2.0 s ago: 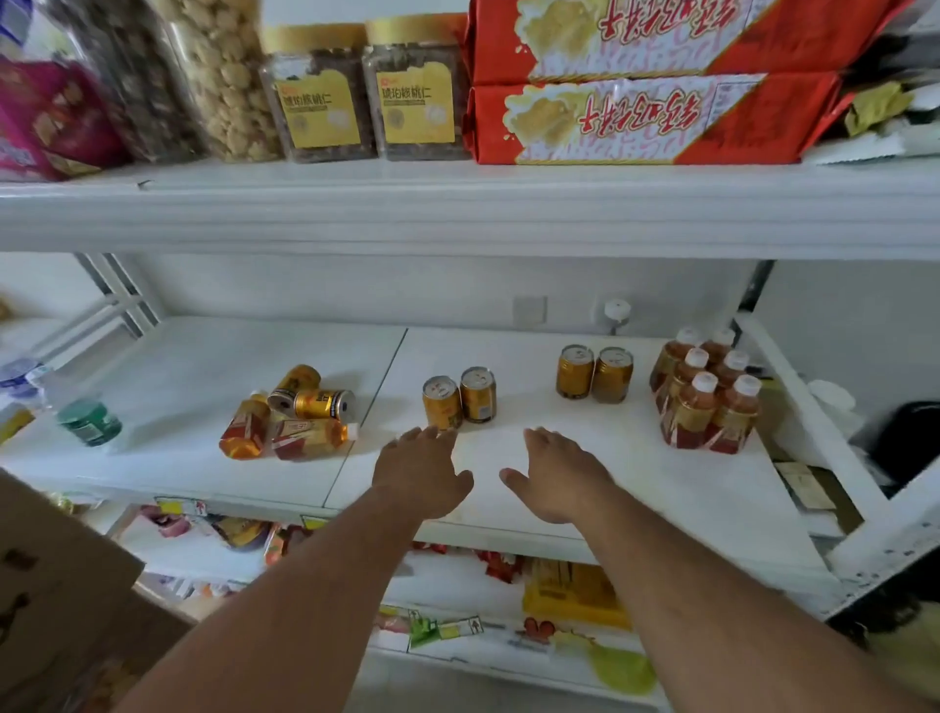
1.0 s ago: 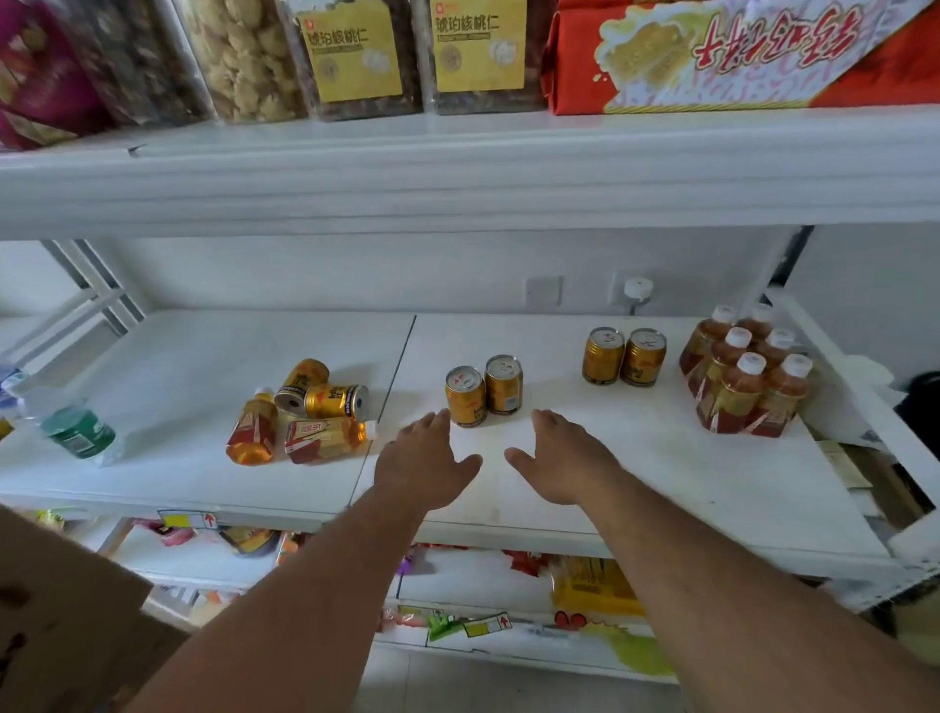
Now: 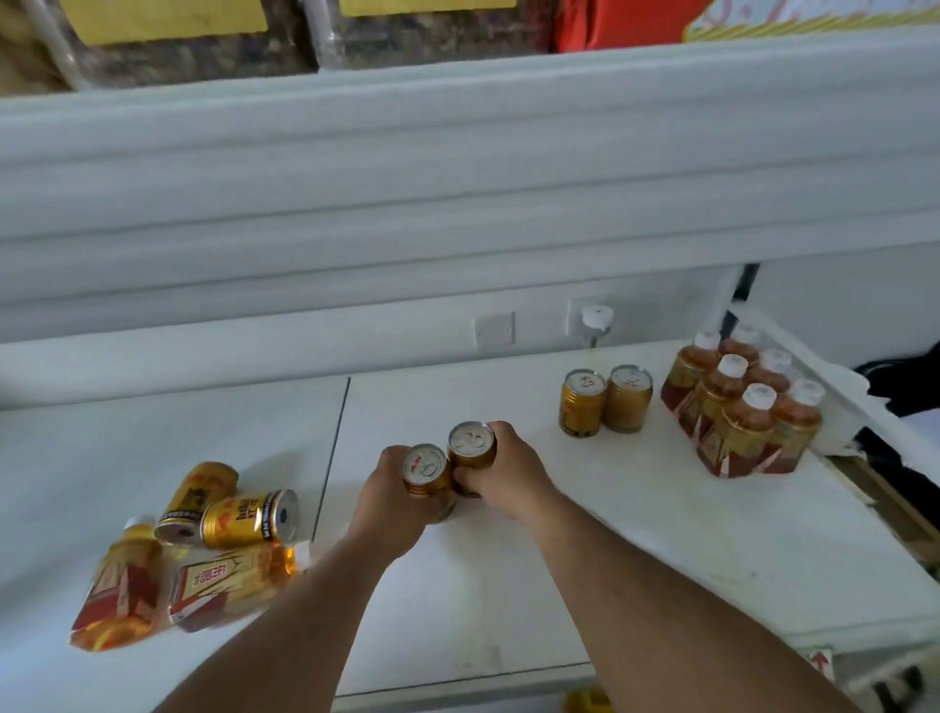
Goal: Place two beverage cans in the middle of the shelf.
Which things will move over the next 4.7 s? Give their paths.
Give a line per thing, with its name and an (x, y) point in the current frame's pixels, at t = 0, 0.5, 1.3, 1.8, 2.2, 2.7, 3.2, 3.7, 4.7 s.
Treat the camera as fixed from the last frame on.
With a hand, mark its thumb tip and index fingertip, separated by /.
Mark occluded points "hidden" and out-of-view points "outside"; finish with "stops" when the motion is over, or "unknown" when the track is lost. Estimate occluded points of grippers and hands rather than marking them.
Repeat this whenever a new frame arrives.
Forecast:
gold beverage can: (426, 473) (428, 478) (585, 617) (667, 674) (689, 631) (702, 525) (625, 467) (620, 444) (596, 429)
gold beverage can: (472, 453) (496, 463) (685, 568) (813, 627) (828, 586) (780, 486) (698, 452) (661, 442) (644, 429)
left hand: (453, 499)/(423, 463) (456, 506)/(422, 457) (636, 681)/(597, 591) outside/(669, 619) (756, 696)/(691, 586) (751, 560)/(707, 488) (661, 494)/(629, 439) (658, 470)/(643, 426) (621, 459)/(590, 421)
right hand: (454, 476)/(478, 438) (472, 484)/(501, 441) (674, 597)/(690, 520) (802, 655)/(831, 570) (830, 613)/(838, 524) (784, 500)/(778, 438) (692, 464)/(700, 420) (653, 455)/(663, 417) (645, 450)/(660, 418)

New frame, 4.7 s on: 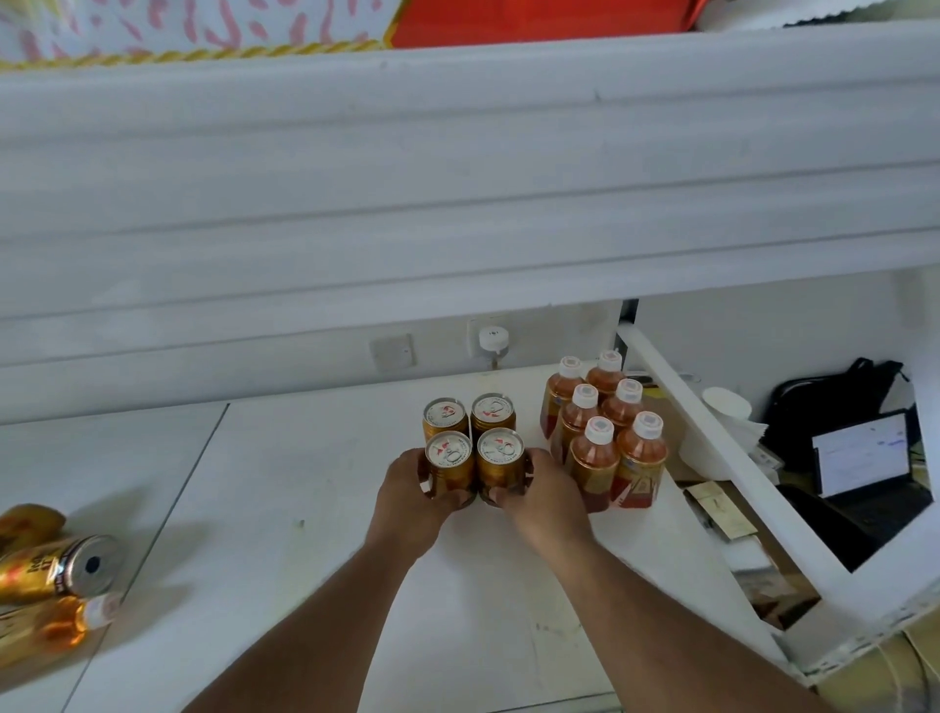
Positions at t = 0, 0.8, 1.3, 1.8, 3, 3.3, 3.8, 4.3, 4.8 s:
gold beverage can: (26, 528) (26, 528) (26, 528) (26, 528) (26, 528) (26, 528) (19, 546) outside (13, 563)
gold beverage can: (59, 569) (59, 569) (59, 569) (59, 569) (59, 569) (59, 569) (45, 566) (61, 492) (117, 509)
left hand: (466, 496)/(440, 455) (407, 535)/(375, 471) outside/(192, 655) outside outside outside (23, 532)/outside outside outside
right hand: (490, 487)/(515, 451) (448, 534)/(478, 475) outside/(344, 593) outside outside outside/(32, 536) (6, 603)/(73, 553) (0, 508)/(81, 476) (48, 517)/(127, 485)

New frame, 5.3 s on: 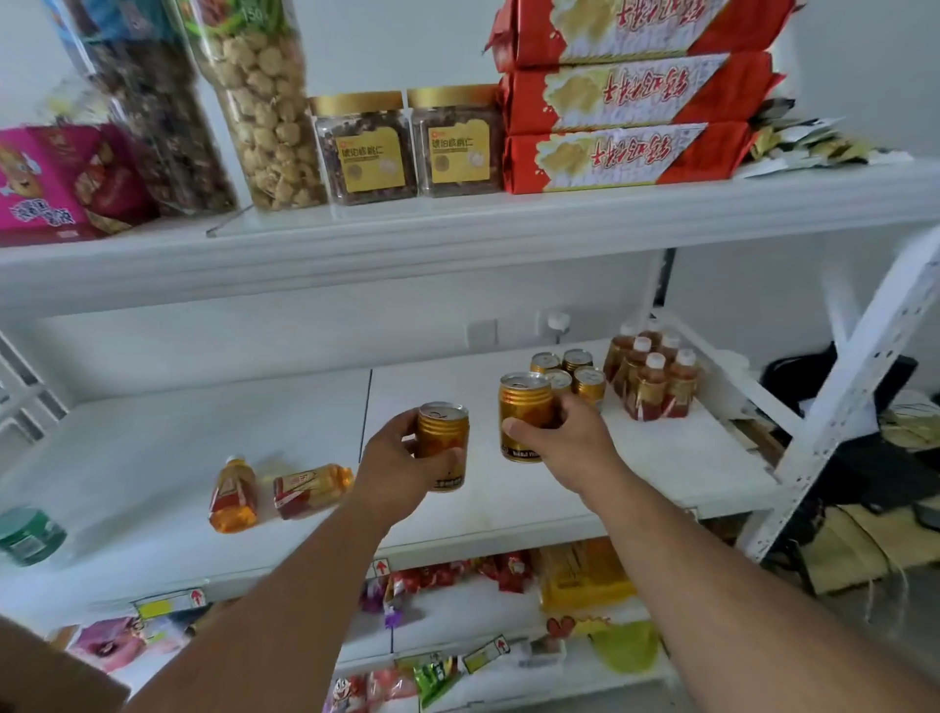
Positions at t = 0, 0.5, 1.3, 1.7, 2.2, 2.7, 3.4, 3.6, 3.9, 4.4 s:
gold beverage can: (442, 445) (521, 481) (616, 453) (591, 421) (576, 419) (568, 421) stops
gold beverage can: (526, 416) (610, 469) (692, 445) (649, 407) (622, 404) (606, 411) (597, 413) stops
left hand: (459, 453)/(434, 412) (542, 495)/(511, 439) (641, 465)/(607, 419) (611, 431)/(583, 393) (594, 429)/(570, 398) (586, 431)/(561, 401) (581, 430)/(562, 398) (577, 432)/(537, 404) (563, 424)/(528, 397) (546, 467)/(500, 429)
right hand: (504, 423)/(524, 406) (581, 479)/(608, 454) (680, 455)/(688, 426) (636, 413)/(650, 390) (609, 410)/(622, 386) (593, 418)/(607, 396) (585, 424)/(602, 402) (595, 424)/(619, 403) (618, 426)/(633, 410) (590, 461)/(590, 417)

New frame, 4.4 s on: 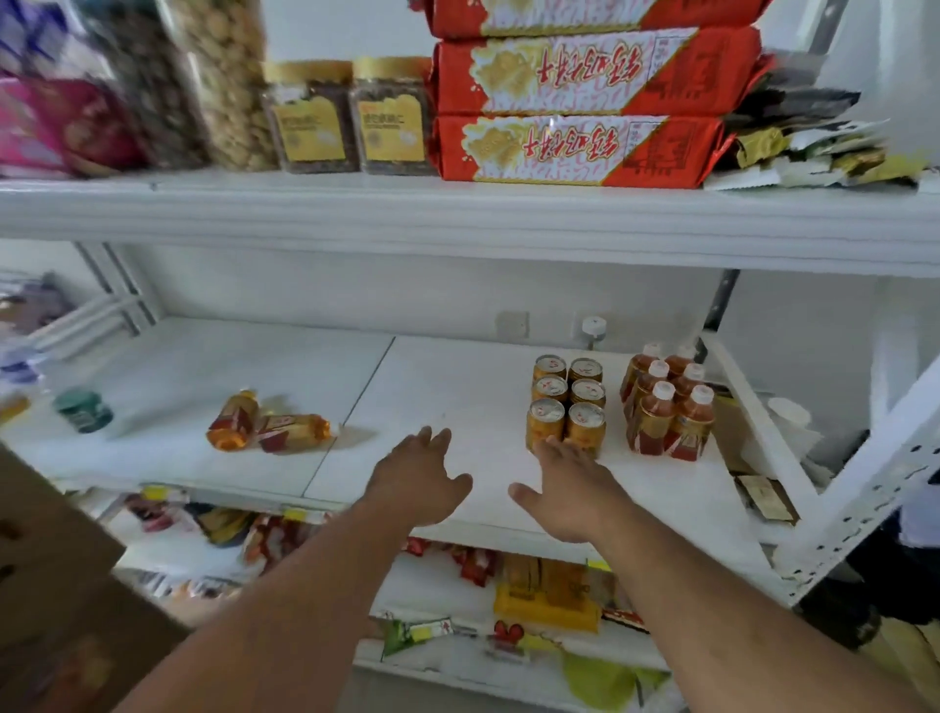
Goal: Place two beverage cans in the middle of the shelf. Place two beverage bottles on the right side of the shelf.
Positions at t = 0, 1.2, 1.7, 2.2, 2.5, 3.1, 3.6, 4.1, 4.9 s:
amber tea bottle with white cap: (233, 420) (233, 420) (233, 420) (233, 420) (239, 426) (287, 396) (368, 454) (427, 521) (532, 635)
amber tea bottle with white cap: (295, 432) (295, 432) (295, 432) (287, 433) (291, 430) (331, 382) (430, 449) (512, 563) outside
left hand: (467, 470)/(442, 422) (171, 528)/(164, 478) (218, 452)/(208, 428) (223, 404)/(206, 414) (241, 418)/(217, 425) (272, 407)/(272, 382) (347, 478)/(356, 438) (396, 569)/(415, 499) outside/(524, 616)
right hand: (511, 477)/(538, 432) (198, 539)/(253, 488) (247, 448)/(298, 442) (277, 410)/(279, 437) (279, 409)/(287, 428) (304, 383)/(329, 370) (388, 448)/(438, 432) (454, 566)/(519, 535) outside

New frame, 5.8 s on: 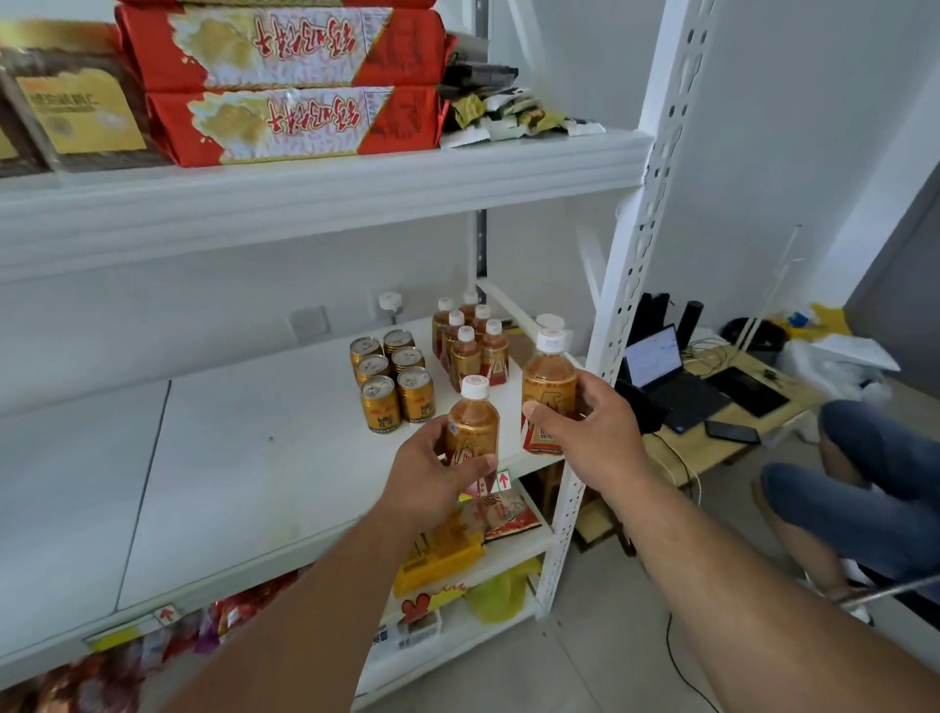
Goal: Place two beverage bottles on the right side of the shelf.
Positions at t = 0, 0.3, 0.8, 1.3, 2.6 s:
amber tea bottle with white cap: (472, 438) (488, 416) (492, 391) (476, 382) (477, 378)
amber tea bottle with white cap: (548, 393) (554, 374) (542, 373) (521, 374) (505, 371)
left hand: (493, 457)/(469, 421) (507, 433)/(484, 401) (511, 405)/(486, 376) (493, 397)/(470, 371) (486, 396)/(462, 376)
right hand: (527, 407)/(543, 376) (537, 384)/(549, 356) (529, 383)/(538, 355) (507, 384)/(520, 360) (507, 386)/(511, 365)

